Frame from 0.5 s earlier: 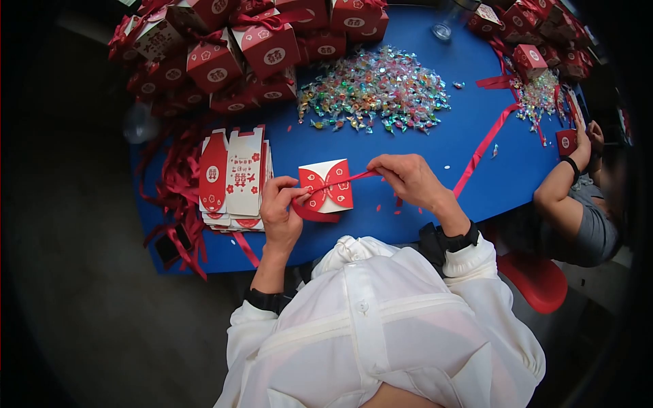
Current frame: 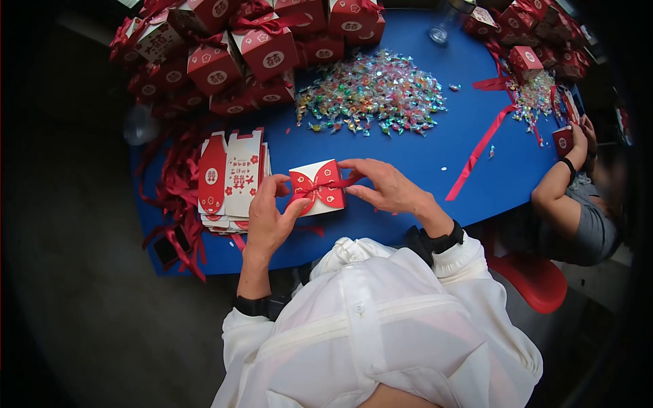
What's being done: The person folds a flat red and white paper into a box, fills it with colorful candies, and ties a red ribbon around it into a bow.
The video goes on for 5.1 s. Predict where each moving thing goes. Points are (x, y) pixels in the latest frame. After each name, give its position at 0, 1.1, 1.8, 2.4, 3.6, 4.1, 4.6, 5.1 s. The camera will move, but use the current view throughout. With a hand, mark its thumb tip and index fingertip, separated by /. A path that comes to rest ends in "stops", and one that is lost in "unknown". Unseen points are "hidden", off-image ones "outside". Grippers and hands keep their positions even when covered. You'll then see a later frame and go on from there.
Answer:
left hand: (299, 193)/(287, 177) (315, 189)/(309, 194) (301, 196)/(318, 185) (312, 203)/(322, 191) (316, 198)/(321, 187) (322, 199)/(327, 186) (316, 191)/(315, 187) (301, 199)/(303, 198)
right hand: (351, 188)/(343, 163) (328, 188)/(329, 189) (326, 197)/(328, 194) (320, 211)/(334, 195) (328, 198)/(331, 193) (329, 198)/(335, 193) (330, 191)/(330, 188) (343, 179)/(346, 177)

